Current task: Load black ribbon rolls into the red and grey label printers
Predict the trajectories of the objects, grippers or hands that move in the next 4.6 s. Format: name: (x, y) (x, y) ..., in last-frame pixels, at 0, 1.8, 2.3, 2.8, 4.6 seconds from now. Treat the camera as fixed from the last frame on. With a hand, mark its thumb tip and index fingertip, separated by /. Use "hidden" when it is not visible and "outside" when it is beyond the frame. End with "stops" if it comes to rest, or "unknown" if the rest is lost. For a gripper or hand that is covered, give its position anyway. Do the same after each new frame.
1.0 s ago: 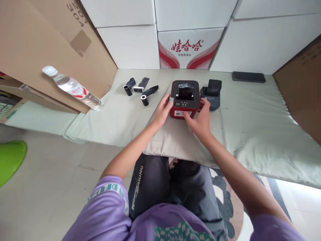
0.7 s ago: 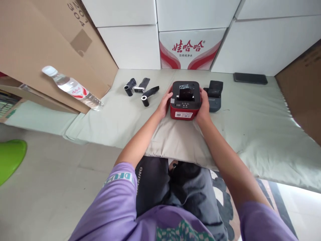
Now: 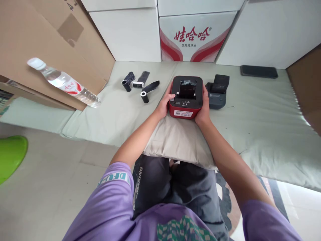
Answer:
black ribbon roll with scuffed strip: hidden (187, 89) (187, 89) (187, 89) (121, 85)
left hand: (174, 92)/(178, 79) (173, 93)/(173, 80) (171, 92)/(173, 81) (175, 85)/(177, 96) (124, 85)/(116, 89)

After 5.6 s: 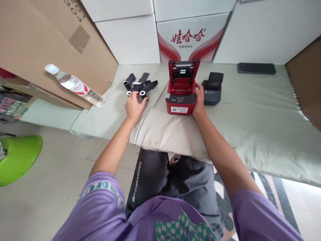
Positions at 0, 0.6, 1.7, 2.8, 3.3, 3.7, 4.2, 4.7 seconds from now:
black ribbon roll: (142, 96) (159, 73) (180, 93) (181, 96) (181, 91) hidden hidden hidden
left hand: (144, 99)/(140, 96) (156, 76)/(155, 79) (184, 86)/(181, 93) (179, 98)/(183, 96) (175, 94)/(177, 86) (170, 86)/(172, 80) (172, 85)/(173, 80) (170, 91)/(176, 86)
right hand: (197, 88)/(193, 83) (196, 87)/(193, 84) (196, 87)/(193, 84) (202, 72)/(197, 69) (196, 82)/(196, 79) (194, 88)/(194, 80) (193, 87)/(193, 78) (177, 106)/(193, 83)

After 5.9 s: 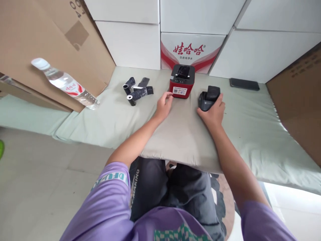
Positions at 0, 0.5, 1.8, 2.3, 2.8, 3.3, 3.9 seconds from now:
small grey label printer: (208, 101) (185, 113) stops
left hand: (171, 95)/(174, 95) (181, 103)/(186, 98) (177, 111)/(182, 106) (176, 111)/(183, 106) (174, 109)/(181, 105) (178, 107)/(182, 106) (180, 106)/(183, 104)
right hand: (196, 110)/(220, 95) (178, 124)/(197, 101) (185, 131)/(197, 95) (185, 132)/(199, 95) (187, 127)/(198, 94) (190, 118)/(201, 92) (200, 107)/(199, 98)

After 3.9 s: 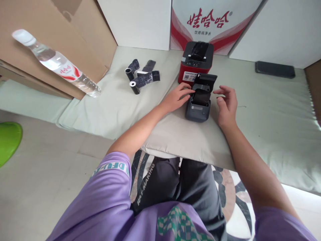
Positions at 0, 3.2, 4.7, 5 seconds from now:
black ribbon roll with scuffed strip: (136, 86) (208, 83) (206, 90) (201, 94)
left hand: (191, 95)/(195, 93) (186, 100)/(186, 101) (189, 101)/(186, 101) (196, 106)/(196, 102)
right hand: (217, 97)/(217, 86) (206, 82)/(217, 73) (200, 92)/(210, 91) (196, 96)/(205, 92)

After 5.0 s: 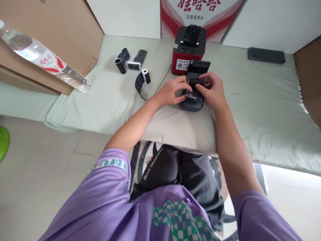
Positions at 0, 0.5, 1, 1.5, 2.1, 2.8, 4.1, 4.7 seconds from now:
small grey label printer: (193, 97) (193, 96) (193, 96) (193, 97) (193, 95) (194, 95) (192, 96) (232, 56)
black ribbon roll with scuffed strip: (196, 83) (198, 81) (197, 83) (195, 86) (196, 87) (196, 92) hidden hidden
left hand: (191, 95)/(190, 92) (191, 91)/(192, 92) (188, 99)/(192, 99) (190, 94)/(192, 85) (191, 97)/(193, 88) (194, 96)/(193, 93) (179, 69)/(182, 71) (174, 69)/(178, 70)
right hand: (190, 85)/(199, 81) (195, 78)/(204, 78) (192, 83)/(202, 81) (192, 87)/(194, 82) (200, 79)/(206, 74) (209, 70)/(205, 74) (189, 100)/(204, 88) (215, 70)/(252, 46)

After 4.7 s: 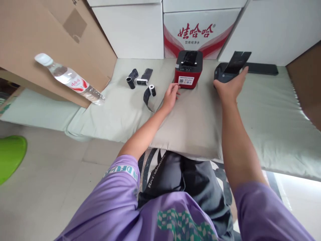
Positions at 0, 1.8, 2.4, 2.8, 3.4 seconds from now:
red label printer: (189, 70) (196, 95) (196, 95) (196, 93) (195, 91)
small grey label printer: (227, 72) (225, 80) stops
left hand: (176, 84)/(180, 85) (182, 92)/(186, 85) (181, 94)/(186, 83) (180, 94)/(184, 84) (173, 86)/(180, 84)
right hand: (213, 83)/(244, 64) (195, 109)/(206, 96) (198, 108)/(203, 97) (198, 109)/(203, 99) (208, 104)/(209, 96)

